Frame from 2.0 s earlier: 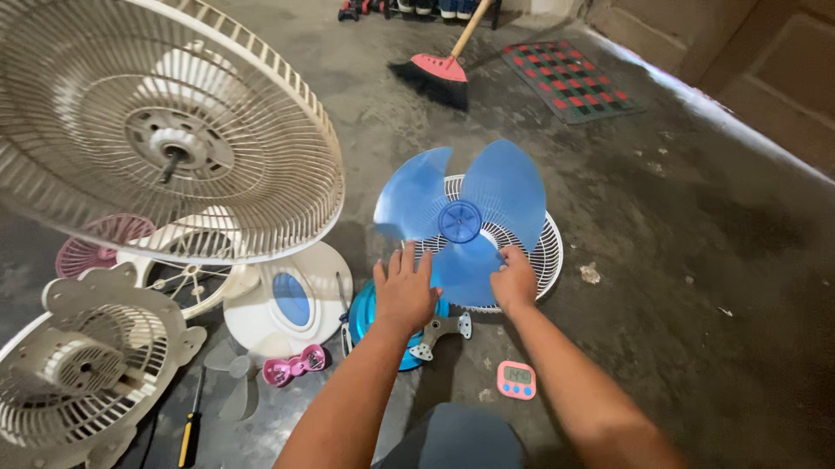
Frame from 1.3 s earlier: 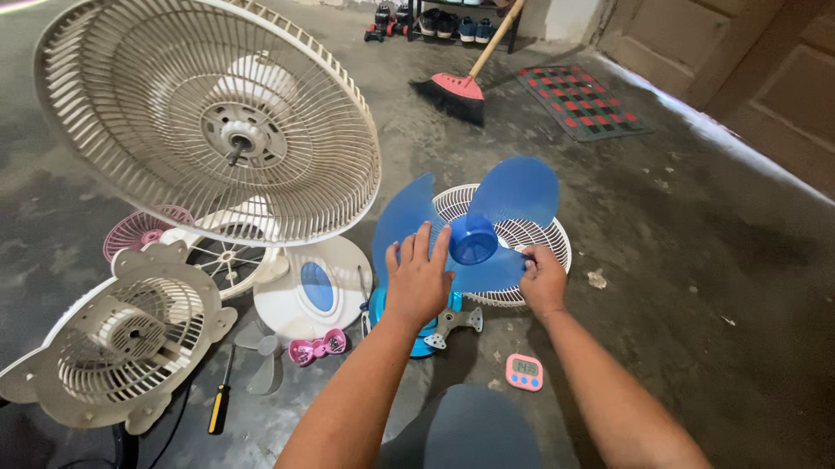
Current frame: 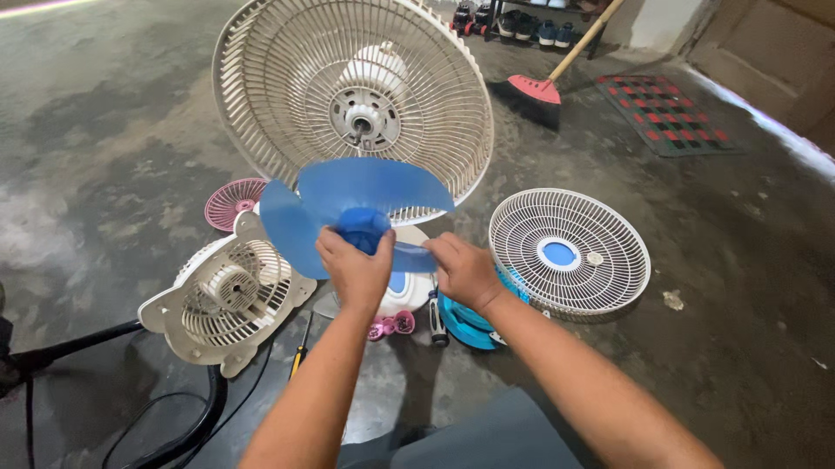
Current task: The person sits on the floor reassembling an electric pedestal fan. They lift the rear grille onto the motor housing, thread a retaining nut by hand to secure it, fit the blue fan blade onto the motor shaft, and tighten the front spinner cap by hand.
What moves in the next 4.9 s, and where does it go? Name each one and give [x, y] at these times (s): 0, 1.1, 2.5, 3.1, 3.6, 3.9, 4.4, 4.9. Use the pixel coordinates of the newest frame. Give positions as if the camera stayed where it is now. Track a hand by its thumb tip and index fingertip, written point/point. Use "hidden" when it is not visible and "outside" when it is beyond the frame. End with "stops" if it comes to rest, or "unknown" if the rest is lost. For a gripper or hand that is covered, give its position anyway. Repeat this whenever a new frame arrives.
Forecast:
blue three-blade fan propeller: [361, 228] [339, 270] [333, 264] [331, 241] [335, 238] [333, 233] [336, 237] [349, 224]
left hand: [390, 233]/[334, 226] [263, 220]/[280, 251] [253, 219]/[271, 219] [267, 198]/[274, 198] [270, 197]/[278, 198] [275, 192]/[283, 197] [244, 178]/[294, 179] [363, 266]/[323, 197]
right hand: [437, 263]/[426, 246] [394, 290]/[394, 284] [377, 260]/[376, 235] [355, 256]/[359, 234] [355, 264]/[367, 218] [351, 263]/[353, 226] [359, 246]/[354, 229] [380, 223]/[363, 223]

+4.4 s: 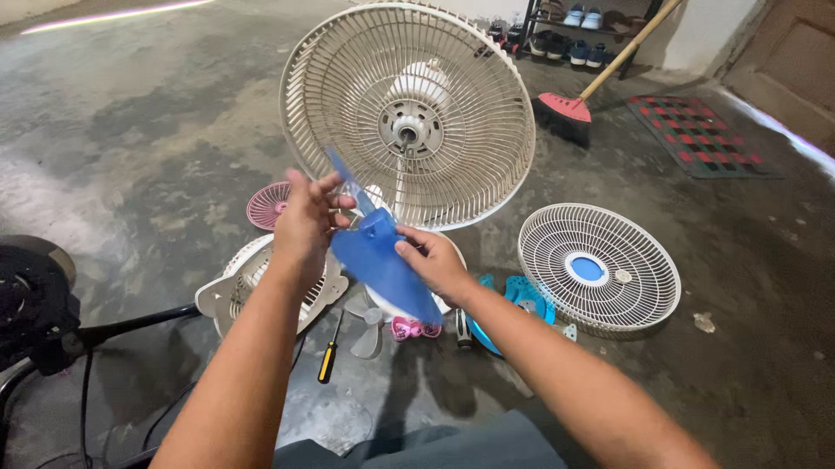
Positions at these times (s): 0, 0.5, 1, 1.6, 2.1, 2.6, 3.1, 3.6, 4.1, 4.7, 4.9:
blue three-blade fan propeller: [377, 237] [389, 225] [384, 221] [392, 220] [382, 244] [369, 247] [379, 229] [390, 192] [387, 174] [395, 166] [396, 165]
left hand: [300, 179]/[342, 182] [401, 265]/[366, 199] [403, 254]/[369, 206] [417, 247]/[378, 205] [385, 261]/[368, 220] [366, 265]/[354, 226] [392, 264]/[374, 212] [402, 225]/[386, 171] [397, 202]/[386, 157] [405, 194]/[393, 147] [406, 192]/[393, 146]
right hand: [397, 247]/[392, 231] [418, 226]/[401, 225] [421, 205]/[404, 230] [430, 201]/[414, 221] [417, 221]/[400, 223] [405, 249]/[381, 237] [406, 240]/[391, 230] [485, 191]/[481, 183] [504, 186]/[528, 156] [510, 186]/[529, 143] [513, 185]/[531, 142]

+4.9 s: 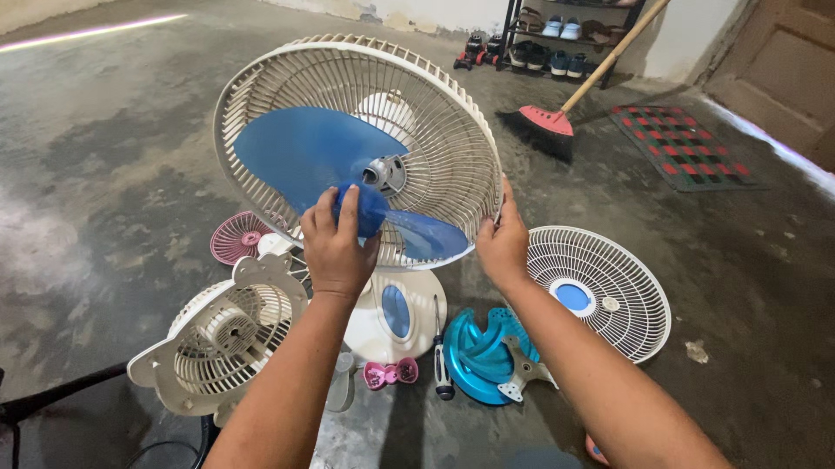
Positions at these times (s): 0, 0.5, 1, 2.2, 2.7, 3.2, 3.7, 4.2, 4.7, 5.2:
blue three-blade fan propeller: [360, 206] [363, 192] [362, 194] [339, 207] [344, 204] [356, 203] [353, 193] stops
left hand: [374, 232]/[354, 188] [378, 224]/[355, 172] [377, 225]/[355, 176] [346, 239]/[325, 188] [364, 231]/[331, 182] [372, 236]/[345, 183] [368, 227]/[339, 173] [376, 220]/[342, 164] [363, 219]/[350, 166] [362, 216]/[349, 170]
right hand: [490, 220]/[507, 175] [488, 223]/[506, 179] [489, 225]/[507, 180] [475, 245]/[498, 200] [478, 238]/[502, 194] [479, 237]/[503, 193] stops

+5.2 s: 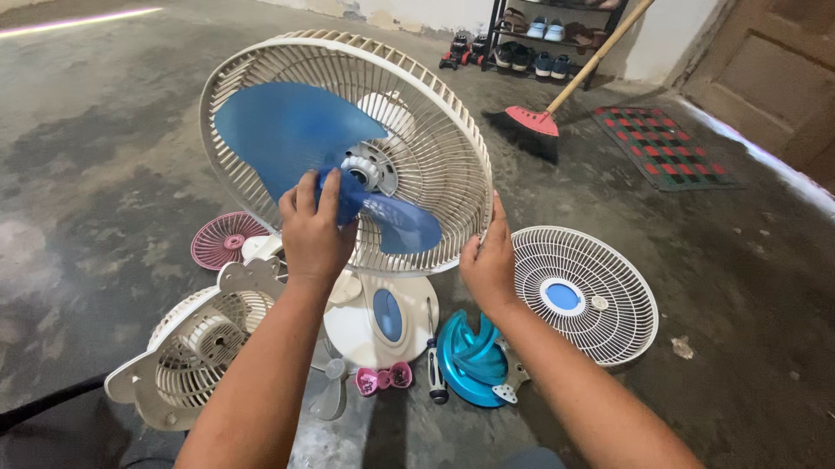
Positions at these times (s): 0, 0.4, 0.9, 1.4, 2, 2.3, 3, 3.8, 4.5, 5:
blue three-blade fan propeller: [342, 190] [334, 217] [335, 212] [324, 221] [299, 230] [311, 225] [327, 209] [350, 190] [349, 183] [351, 182]
left hand: [350, 220]/[336, 173] [353, 248]/[331, 199] [354, 242]/[322, 193] [339, 249]/[296, 195] [319, 247]/[275, 197] [323, 235]/[283, 194] [351, 236]/[296, 187] [366, 226]/[320, 171] [381, 204]/[315, 172] [369, 220]/[328, 162]
right hand: [476, 239]/[499, 194] [474, 239]/[498, 193] [468, 240]/[490, 196] [472, 208]/[488, 137] [461, 232]/[478, 162] [460, 231]/[480, 161] [458, 232]/[479, 163] [470, 221]/[488, 154] [476, 221]/[491, 152] [470, 225]/[484, 155]

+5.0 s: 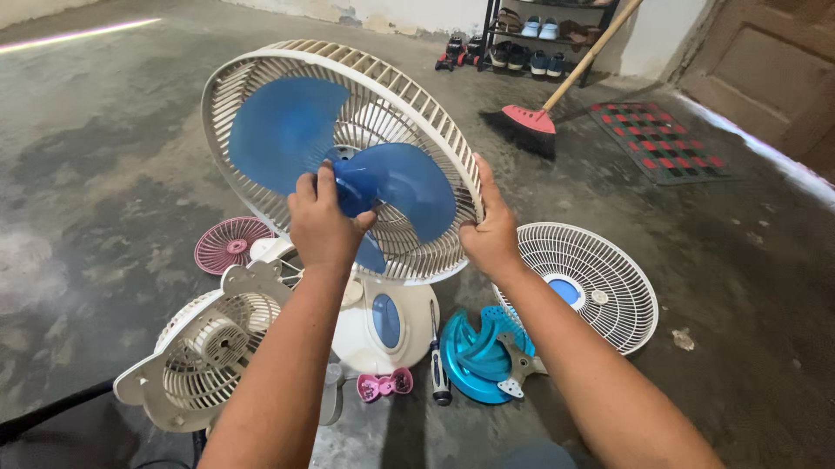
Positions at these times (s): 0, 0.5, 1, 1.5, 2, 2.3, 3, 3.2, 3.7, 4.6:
white front grille with blue badge: [571, 289] [571, 289] [571, 289] [571, 289] [571, 289] [571, 289] [571, 289] [578, 281] [594, 304] [594, 313]
left hand: [369, 221]/[327, 165] [376, 220]/[325, 165] [403, 211]/[331, 173] [399, 221]/[335, 171] [445, 269]/[407, 219] [500, 304]/[473, 248] [552, 350]/[543, 303] [554, 356]/[548, 308] [558, 359]/[550, 314] [556, 350]/[551, 307]
right hand: [468, 223]/[479, 154] [470, 220]/[483, 151] [486, 196]/[510, 143] [484, 198]/[506, 158] [488, 272]/[517, 230] [538, 295]/[563, 263] [591, 353]/[602, 325] [591, 368]/[594, 340] [587, 364]/[592, 368] [591, 362]/[579, 348]

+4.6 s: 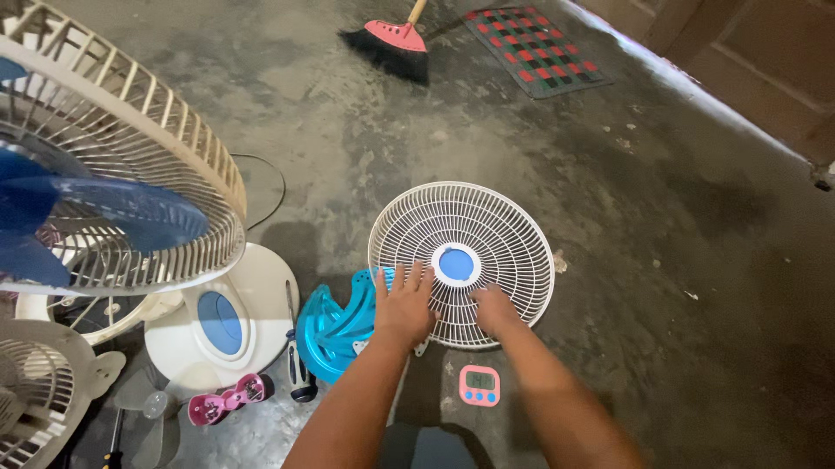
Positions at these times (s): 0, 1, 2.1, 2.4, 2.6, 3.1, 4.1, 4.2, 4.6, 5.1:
left hand: [436, 315]/[428, 268] [320, 315]/[320, 287] [91, 299]/[40, 274] [72, 256]/[13, 232] [70, 228]/[19, 211] [72, 209]/[30, 214] [81, 218]/[31, 205] [82, 214]/[32, 205] [73, 227]/[39, 197] [60, 223]/[21, 199]
right hand: [482, 311]/[471, 297] [330, 299]/[322, 259] [140, 218]/[48, 181] [170, 197]/[102, 169] [175, 195]/[115, 176] [175, 199]/[110, 177] [175, 200]/[115, 179] stops

